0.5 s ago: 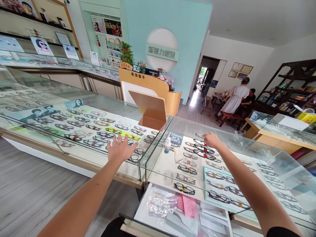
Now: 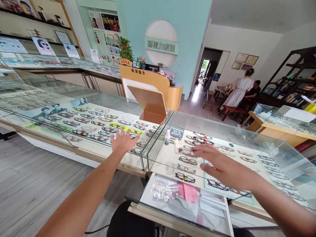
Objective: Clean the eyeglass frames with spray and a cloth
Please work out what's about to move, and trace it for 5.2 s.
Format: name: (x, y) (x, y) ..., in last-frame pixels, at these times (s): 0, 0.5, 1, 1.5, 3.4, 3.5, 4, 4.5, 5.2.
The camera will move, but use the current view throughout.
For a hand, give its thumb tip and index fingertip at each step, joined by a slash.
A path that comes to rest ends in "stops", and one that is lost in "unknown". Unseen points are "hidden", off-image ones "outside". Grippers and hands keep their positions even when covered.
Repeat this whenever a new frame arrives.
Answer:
thin-rimmed eyeglasses with red tag: (190, 151) (170, 167) hidden hidden hidden hidden hidden (171, 147) (171, 147)
thin dark oval eyeglasses: (203, 136) (203, 136) (203, 136) (203, 136) (172, 170) (172, 162) (169, 153) stops
right hand: (201, 165)/(190, 154) (169, 179)/(169, 167) unknown

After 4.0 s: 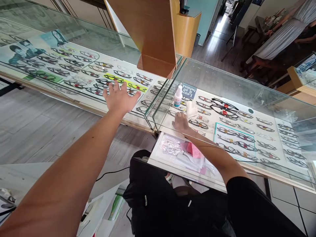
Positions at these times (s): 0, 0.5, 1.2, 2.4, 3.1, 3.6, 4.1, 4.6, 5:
black-rimmed eyeglasses: (225, 105) (225, 105) (222, 103) (175, 130) (175, 122) stops
black eyeglasses with red tag: (224, 113) (224, 113) (224, 113) (224, 113) (224, 113) (224, 113) (222, 109) (203, 132) (174, 140)
right hand: (173, 120)/(176, 119) (172, 152)/(176, 155) (224, 105)/(221, 109) (175, 138)/(176, 134) (169, 133)/(172, 130) (216, 122)/(213, 125) (223, 115)/(220, 112) (217, 148)/(202, 137) (177, 147)/(177, 145)

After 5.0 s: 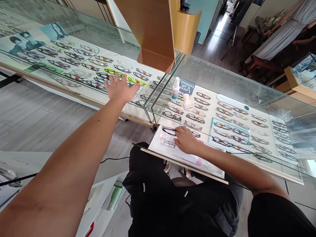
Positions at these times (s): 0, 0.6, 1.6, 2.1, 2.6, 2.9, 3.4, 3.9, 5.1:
black eyeglasses with red tag: (171, 132) (168, 123) stops
white drawer with pink papers and plastic sleeves: hidden hidden hidden (126, 117) (126, 117) (122, 121) (117, 116) (108, 121) (100, 145)
left hand: (140, 83)/(125, 75) (140, 84)/(126, 76) (141, 84)/(125, 75) (141, 83)/(126, 75) (131, 82)/(124, 76) (129, 112)/(117, 111) (143, 120)/(142, 123) (136, 131)/(137, 133) (120, 162)/(125, 164)
right hand: (174, 138)/(174, 137) (166, 129)/(169, 128) (202, 170)/(201, 155) (209, 136)/(219, 113) (198, 129)/(197, 111) (197, 128)/(197, 111) (197, 128)/(197, 111) stops

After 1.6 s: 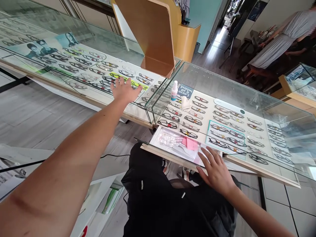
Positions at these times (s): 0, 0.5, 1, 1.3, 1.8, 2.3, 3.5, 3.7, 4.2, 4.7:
white drawer with pink papers and plastic sleeves: hidden (128, 115) (128, 115) (124, 120) (119, 116) (111, 120) (102, 141) (101, 142) (89, 139) (89, 139)
left hand: (143, 87)/(129, 79) (143, 86)/(129, 79) (134, 86)/(128, 80) (130, 113)/(119, 112) (143, 121)/(142, 124) (136, 131)/(136, 134) (119, 161)/(124, 163) (116, 164)/(121, 166) (112, 173)/(118, 175) (136, 177)/(132, 184)
right hand: (198, 168)/(197, 153) (205, 136)/(214, 114) (195, 130)/(194, 113) (194, 128)/(194, 113) stops

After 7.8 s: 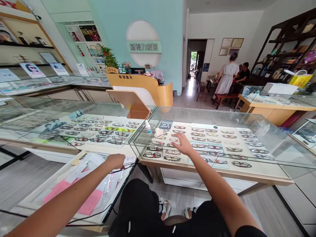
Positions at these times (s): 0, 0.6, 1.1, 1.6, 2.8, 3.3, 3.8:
black eyeglasses with red and yellow tags: (118, 169) (175, 144) (183, 138) stops
left hand: (129, 161)/(123, 159) (170, 142)/(170, 143) (180, 136)/(180, 137) (179, 144)/(178, 144) (137, 141)/(136, 141) (136, 141)/(136, 142) (131, 149)/(130, 148)
right hand: (172, 143)/(173, 136) (206, 136)/(206, 137) (205, 136)/(205, 138) (206, 136)/(206, 138) (210, 139)/(211, 141) (209, 139)/(211, 141) (206, 139)/(208, 140)

